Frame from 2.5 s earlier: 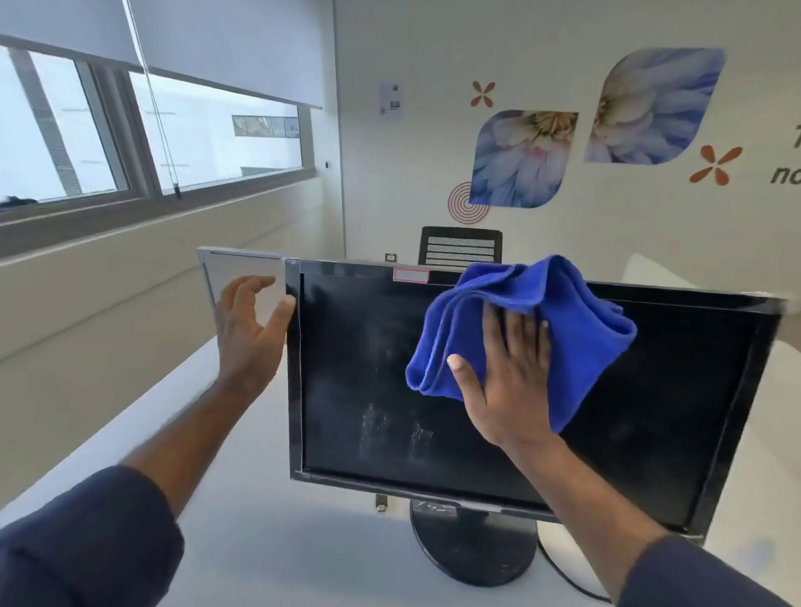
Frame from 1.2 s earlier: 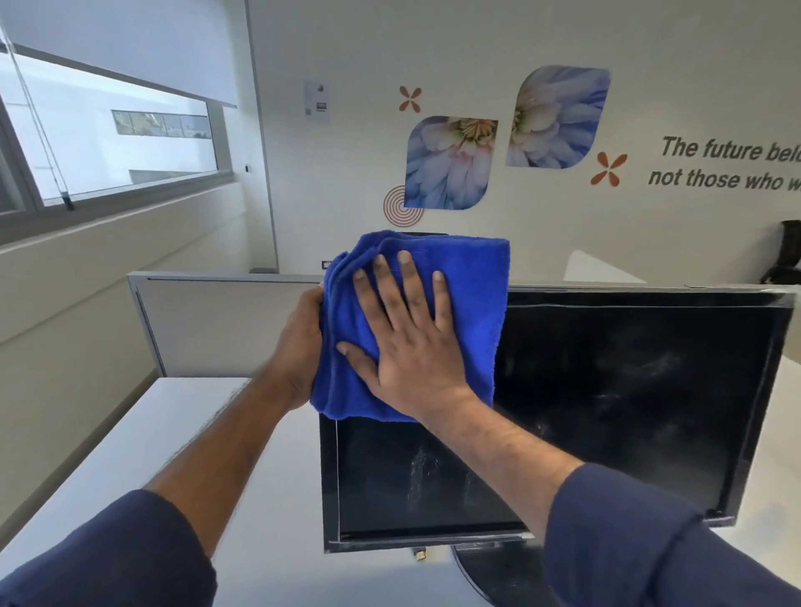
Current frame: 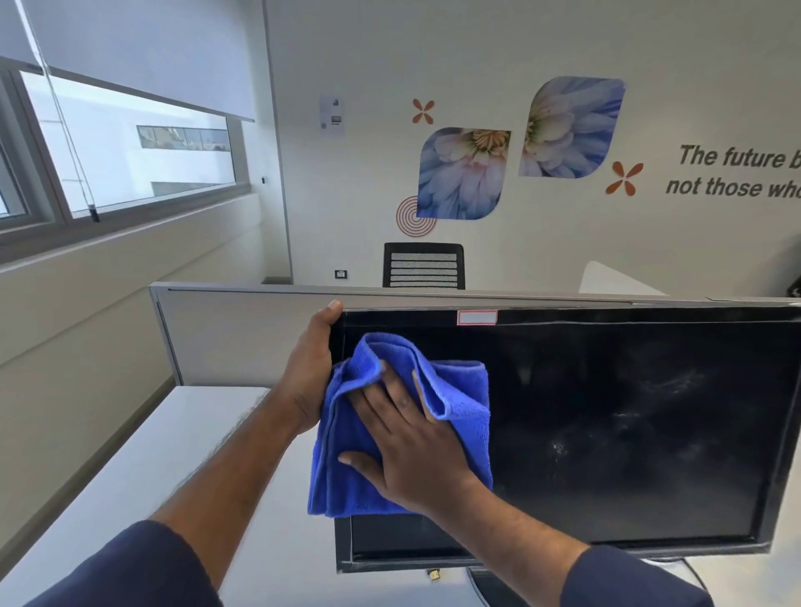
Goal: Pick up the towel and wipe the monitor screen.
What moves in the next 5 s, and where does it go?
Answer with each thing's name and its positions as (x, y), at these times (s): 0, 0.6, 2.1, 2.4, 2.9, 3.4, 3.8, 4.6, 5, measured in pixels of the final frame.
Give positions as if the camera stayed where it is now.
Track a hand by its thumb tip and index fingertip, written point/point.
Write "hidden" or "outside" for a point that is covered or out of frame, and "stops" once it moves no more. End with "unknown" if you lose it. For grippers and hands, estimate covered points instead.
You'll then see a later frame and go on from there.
blue microfiber towel: (400, 426) (431, 393) (413, 490) (415, 472) (400, 476) (407, 563) (437, 571) (401, 526) (468, 541)
left hand: (339, 300)/(381, 334) (343, 299)/(387, 318) (335, 299)/(375, 307) (343, 295)/(386, 306) (328, 299)/(372, 317) (326, 300)/(377, 308) (330, 300)/(380, 308) (330, 299)/(379, 310) (332, 301)/(377, 314)
right hand: (345, 446)/(358, 378) (378, 410)/(397, 335) (364, 498)/(367, 448) (366, 473)/(374, 416) (352, 485)/(361, 432) outside/(377, 542) outside/(410, 550) (376, 542)/(369, 488) (443, 562)/(432, 509)

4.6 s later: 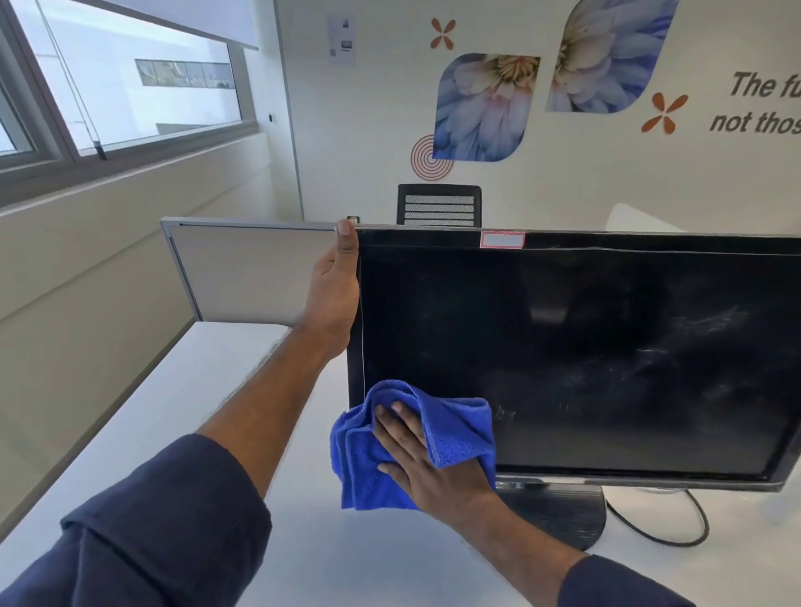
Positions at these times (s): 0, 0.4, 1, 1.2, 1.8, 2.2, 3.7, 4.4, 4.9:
blue microfiber towel: (414, 446) (478, 461) (448, 413) (426, 377) (475, 447) (497, 399) (446, 322) (549, 310) (635, 313)
left hand: (344, 219)/(395, 232) (346, 221)/(393, 238) (347, 220)/(388, 241) (349, 220)/(385, 245) (345, 225)/(393, 238) (351, 223)/(393, 235) (340, 226)/(393, 245) (348, 220)/(394, 230) (346, 218)/(394, 236)
right hand: (390, 458)/(383, 411) (453, 478)/(444, 432) (410, 411)/(417, 364) (389, 373)/(403, 323) (441, 452)/(446, 403) (461, 398)/(477, 345) (407, 319)/(433, 263) (506, 311)/(524, 248) (594, 313)/(612, 256)

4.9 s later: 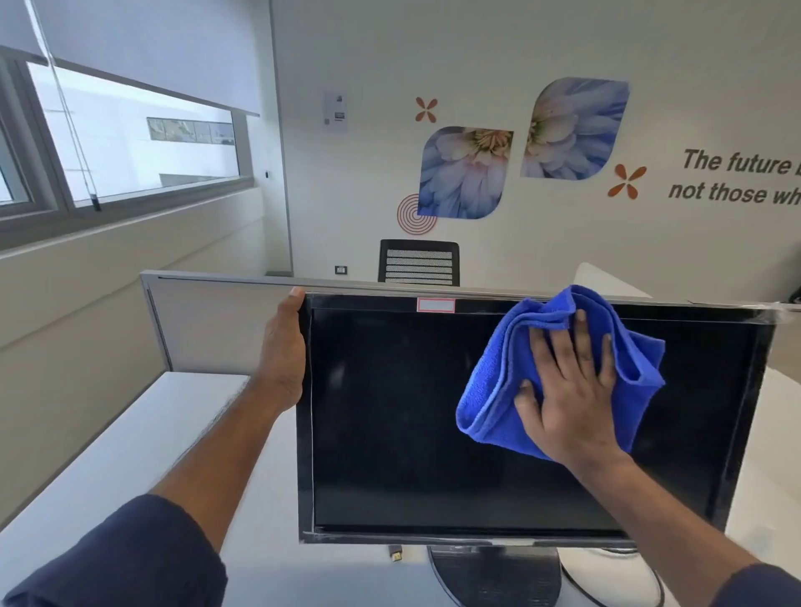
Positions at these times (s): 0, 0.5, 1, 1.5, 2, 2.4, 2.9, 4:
blue microfiber towel: (559, 375) (549, 379) (591, 378) (551, 394) (541, 485) (516, 409) (479, 514) (542, 527)
left hand: (296, 286)/(344, 301) (469, 258)/(464, 270) (487, 273)/(468, 293) (480, 273)/(463, 296) (483, 274)/(467, 299) (493, 280)/(466, 310) (497, 286)/(469, 310) (519, 329)/(483, 296)
right hand: (525, 374)/(539, 322) (511, 363)/(528, 318) (544, 373)/(562, 326) (491, 397)/(509, 343) (492, 496)/(482, 442) (464, 412)/(471, 359) (447, 539)/(424, 490) (508, 575)/(484, 509)

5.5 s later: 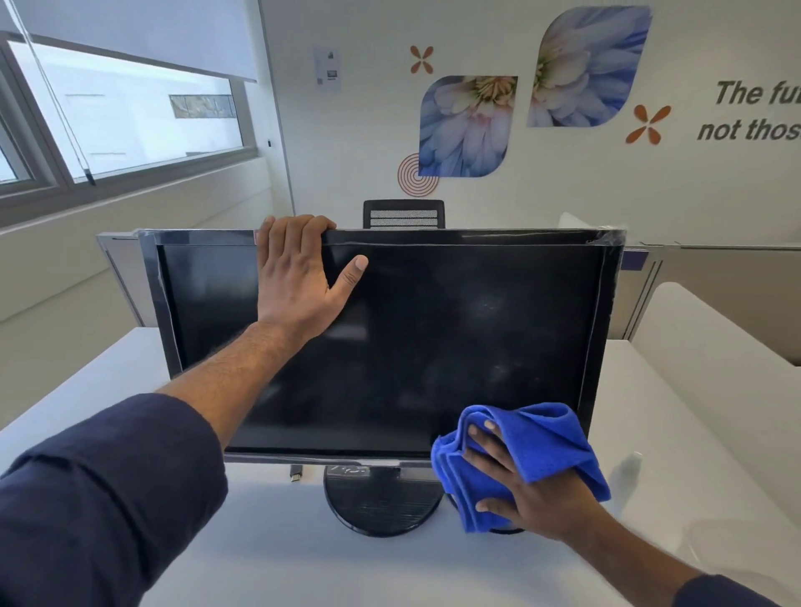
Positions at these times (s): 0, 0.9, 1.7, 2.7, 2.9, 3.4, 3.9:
blue microfiber towel: (518, 463) (471, 335) (409, 368) (553, 311) (504, 310) (454, 358) (572, 306)
left hand: (358, 254)/(325, 236) (356, 251)/(325, 235) (349, 244)/(327, 236) stops
right hand: (480, 502)/(468, 442) (420, 338)/(440, 286) (366, 374)/(366, 322) (494, 300)/(540, 253) (440, 302)/(491, 251) (401, 372)/(408, 310) (530, 292)/(560, 247)

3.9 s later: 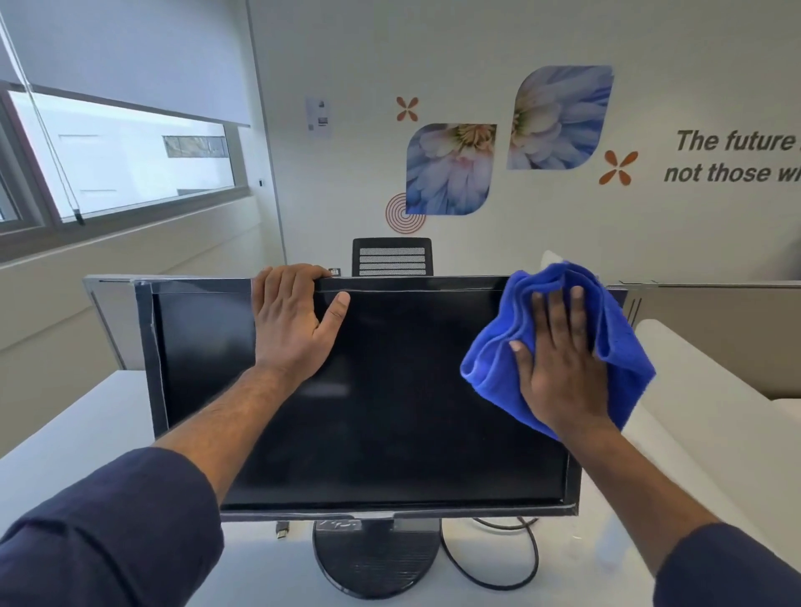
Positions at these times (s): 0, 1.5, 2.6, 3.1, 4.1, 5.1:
blue microfiber towel: (559, 350) (562, 349) (565, 404) (557, 471) (456, 462) (519, 479)
left hand: (338, 292)/(323, 283) (459, 288)/(455, 275) (463, 289)/(460, 275) (460, 289)/(455, 272) (462, 293)/(456, 274) (465, 303)/(454, 274)
right hand: (518, 337)/(544, 293) (513, 347)/(559, 306) (520, 400)/(555, 357) (513, 473)/(544, 432) (401, 494)/(420, 460) (458, 481)/(488, 435)

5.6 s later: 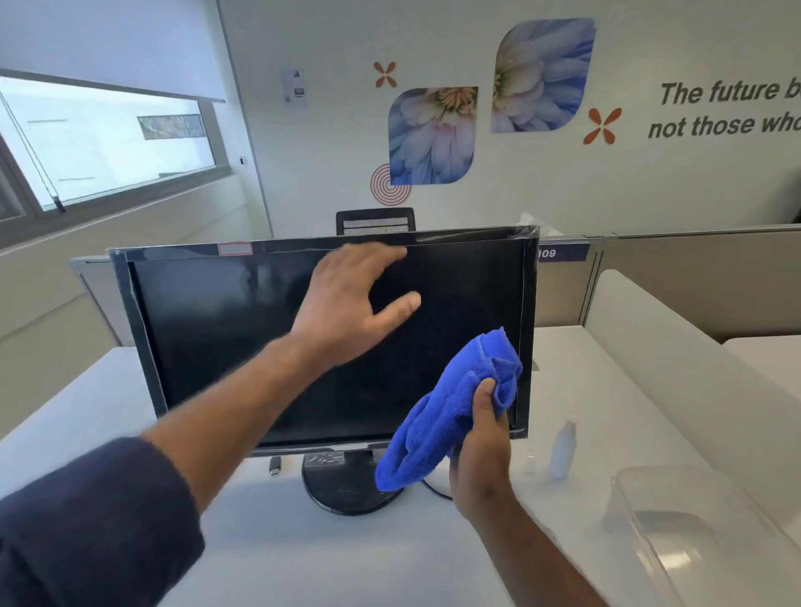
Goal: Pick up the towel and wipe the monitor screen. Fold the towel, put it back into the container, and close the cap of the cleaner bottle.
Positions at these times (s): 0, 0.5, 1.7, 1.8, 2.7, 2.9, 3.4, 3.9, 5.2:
blue microfiber towel: (453, 408) (426, 463) (363, 555) (384, 538) outside (424, 592) (423, 590) (417, 588) (603, 555)
left hand: (413, 296)/(400, 255) (370, 537)/(380, 498) (305, 498)/(321, 492) (316, 488)/(329, 485) outside (350, 570)/(364, 567) (369, 562)/(360, 537) outside (583, 551)/(537, 452)
right hand: (484, 381)/(472, 362) (461, 430)/(447, 403) (444, 524)/(447, 532) (460, 494)/(460, 491) outside (485, 577)/(487, 573) (484, 561)/(501, 526) (448, 605)/(436, 579) (608, 539)/(613, 471)

